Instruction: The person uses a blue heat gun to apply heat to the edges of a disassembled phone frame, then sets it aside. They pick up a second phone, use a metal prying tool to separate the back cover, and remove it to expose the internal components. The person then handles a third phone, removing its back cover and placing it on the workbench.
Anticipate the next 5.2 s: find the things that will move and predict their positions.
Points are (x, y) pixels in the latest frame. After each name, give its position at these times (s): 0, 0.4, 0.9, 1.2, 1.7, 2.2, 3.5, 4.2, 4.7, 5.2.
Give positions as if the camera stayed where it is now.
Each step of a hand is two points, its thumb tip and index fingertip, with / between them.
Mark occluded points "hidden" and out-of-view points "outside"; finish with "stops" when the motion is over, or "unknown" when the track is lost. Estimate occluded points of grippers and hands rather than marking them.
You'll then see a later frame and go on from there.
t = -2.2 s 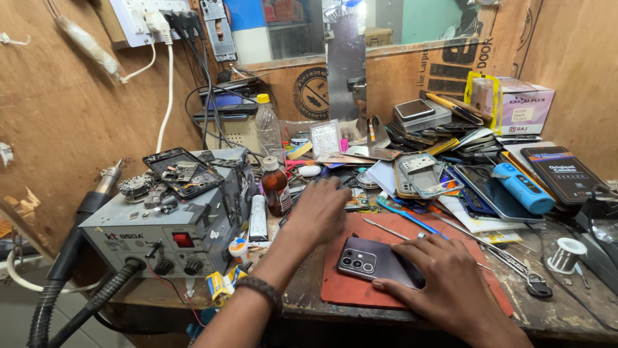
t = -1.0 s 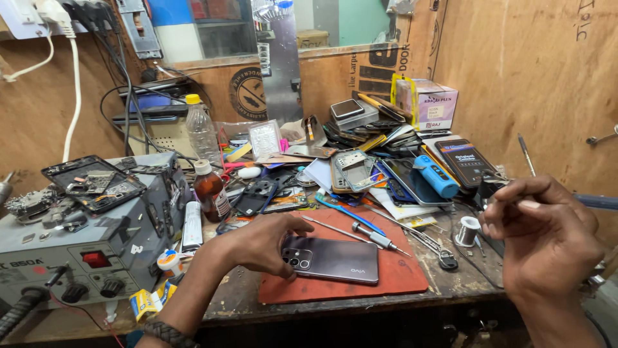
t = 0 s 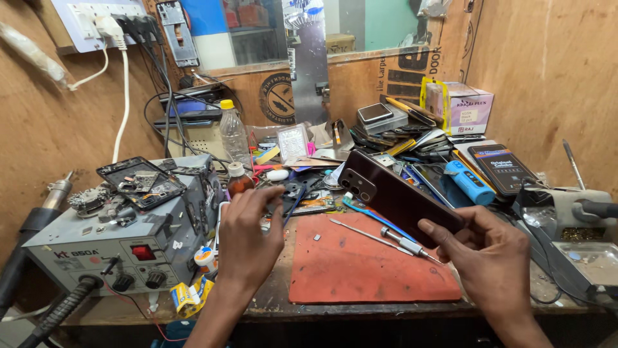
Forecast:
dark purple Vivo smartphone: (400, 201) (367, 269) (362, 264) (361, 262) (357, 262) (357, 265) (361, 250) (360, 250) (359, 251) (353, 252)
left hand: (282, 213)/(281, 188) (353, 296)/(356, 242) (366, 289)/(366, 253) (367, 287)/(363, 250) (363, 287)/(357, 248) (353, 290)/(360, 244) (382, 257)/(376, 227) (381, 257)/(375, 226) (380, 259)/(376, 229) (380, 255)/(386, 227)
right hand: (423, 230)/(432, 224) (383, 261)/(388, 252) (418, 231)/(420, 221) (450, 167)/(451, 159) (450, 152)/(451, 147) (425, 231)/(425, 226) (422, 241)/(418, 230) (419, 242)/(414, 228) (416, 236)/(413, 228) (426, 244)/(417, 234)

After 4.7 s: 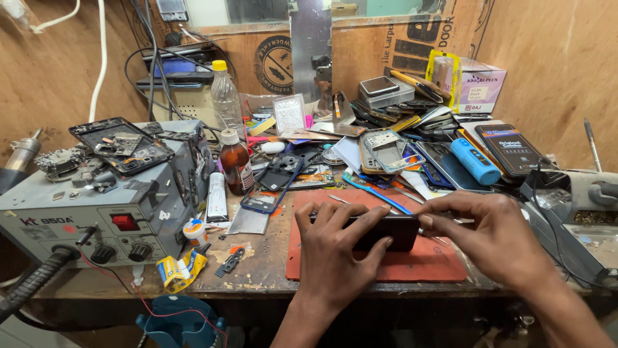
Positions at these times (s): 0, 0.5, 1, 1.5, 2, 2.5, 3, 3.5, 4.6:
small thin metal prying blade: (416, 216) (417, 217) (413, 214) (407, 211) (412, 211) (409, 212) (408, 212) (403, 212) (398, 213)
left hand: (388, 241)/(385, 208) (388, 237)/(397, 207) (390, 244)/(396, 209) (389, 241)/(389, 200) (392, 246)/(376, 205) (391, 248)/(383, 214) (388, 245)/(377, 209) (383, 244)/(375, 212) (382, 245)/(370, 203)
right hand: (425, 218)/(421, 210) (434, 226)/(423, 216) (424, 223)/(416, 214) (422, 217)/(413, 210) (422, 214)/(416, 212) (420, 213)/(409, 211) (417, 213)/(410, 210) (413, 215)/(412, 204) (410, 219)/(407, 205)

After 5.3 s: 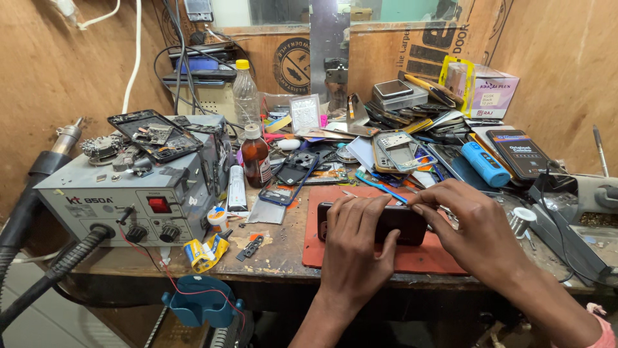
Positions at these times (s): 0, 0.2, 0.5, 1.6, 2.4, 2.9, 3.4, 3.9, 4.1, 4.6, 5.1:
small thin metal prying blade: (408, 205) (409, 205) (413, 206) (425, 207) (433, 210) (431, 224) (426, 225) (424, 226) (425, 229) (425, 231) (426, 224)
left hand: (396, 234)/(386, 195) (395, 234)/(386, 195) (394, 233)/(385, 194) (396, 237)/(391, 206) (399, 231)/(398, 203) (401, 233)/(403, 203) (388, 235)/(427, 193) (376, 232)/(418, 188) (378, 232)/(422, 189) (397, 228)/(429, 209) (382, 232)/(430, 185)
right hand: (419, 212)/(418, 198) (419, 210)/(417, 197) (416, 211)/(416, 201) (433, 207)/(425, 201) (440, 217)/(435, 208) (434, 224)/(435, 223) (435, 231)/(434, 222) (432, 226)/(428, 228) (430, 230)/(428, 233) (432, 235)/(433, 244) (433, 230)/(429, 233)

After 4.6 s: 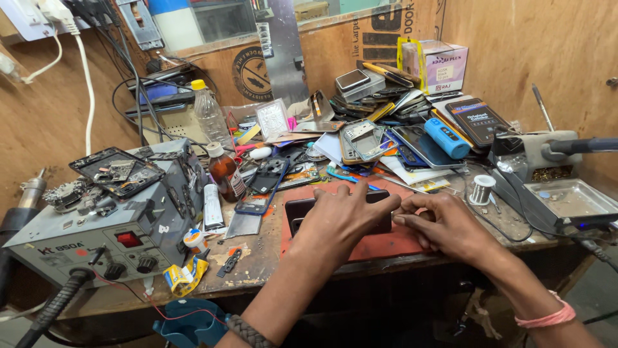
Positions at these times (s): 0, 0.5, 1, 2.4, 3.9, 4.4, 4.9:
small thin metal prying blade: (393, 217) (393, 210) (393, 209) (391, 195) (389, 190) (389, 191) (393, 193)
left hand: (362, 219)/(387, 196) (350, 226)/(383, 174) (347, 225)/(380, 172) (345, 229)/(376, 179) (343, 223)/(366, 178) stops
right hand: (399, 220)/(403, 227) (399, 214)/(398, 218) (398, 214)/(397, 214) (397, 199)/(391, 195) (397, 192)/(390, 188) (395, 193)/(393, 192) (404, 195)/(397, 191)

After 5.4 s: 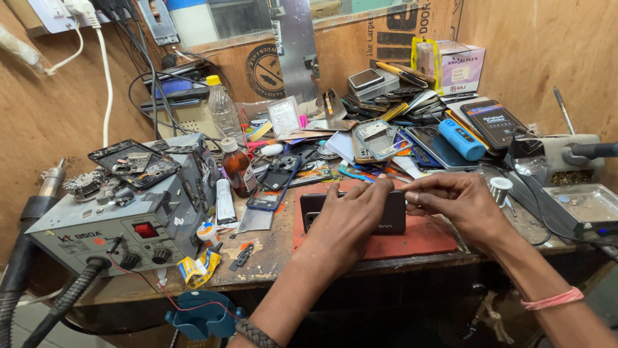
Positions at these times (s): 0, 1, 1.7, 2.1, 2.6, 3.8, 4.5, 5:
dark purple Vivo smartphone: (353, 214) (353, 215) (356, 214) (356, 214) (354, 214) (360, 189) (338, 192) (343, 188)
left hand: (360, 225)/(384, 177) (358, 222)/(394, 186) (364, 213)/(401, 184) (377, 211)/(402, 190) (371, 212)/(405, 191) (357, 172)/(349, 159) (333, 153)/(323, 151) (324, 170)/(322, 149)
right hand: (416, 196)/(406, 189) (416, 201)/(410, 189) (417, 205)/(411, 195) (417, 208)/(410, 199) (419, 200)/(413, 195) (406, 151)/(352, 159) (355, 153)/(327, 159) (352, 138)/(324, 154)

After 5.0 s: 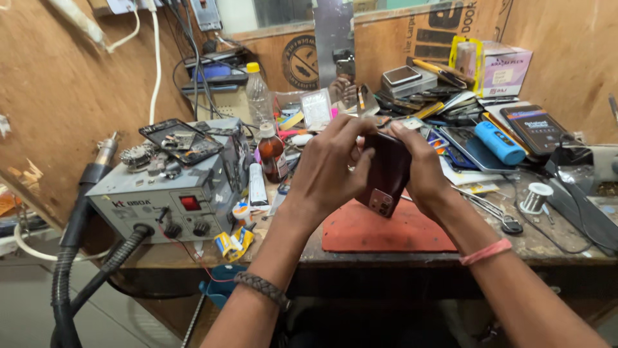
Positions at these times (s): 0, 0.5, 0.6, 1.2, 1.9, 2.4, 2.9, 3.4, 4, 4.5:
dark purple Vivo smartphone: (383, 174) (370, 178) (369, 178) (370, 180) (369, 183) (375, 182) (370, 179) (384, 182) stops
left hand: (369, 154)/(370, 132) (357, 156)/(350, 142) (357, 159)/(349, 143) (353, 154)/(356, 146) (367, 167)/(364, 149) (391, 170)/(367, 146) (389, 152)/(362, 146) (397, 146)/(386, 141) (370, 166)/(380, 158) (393, 148)/(386, 144)
right hand: (395, 126)/(364, 140) (369, 123)/(345, 143) (369, 122)/(344, 143) (367, 123)/(343, 146) (371, 124)/(347, 145) (392, 113)/(344, 134) (396, 160)/(354, 162) (406, 153)/(361, 151) (406, 155)/(360, 173) (403, 155)/(355, 173)

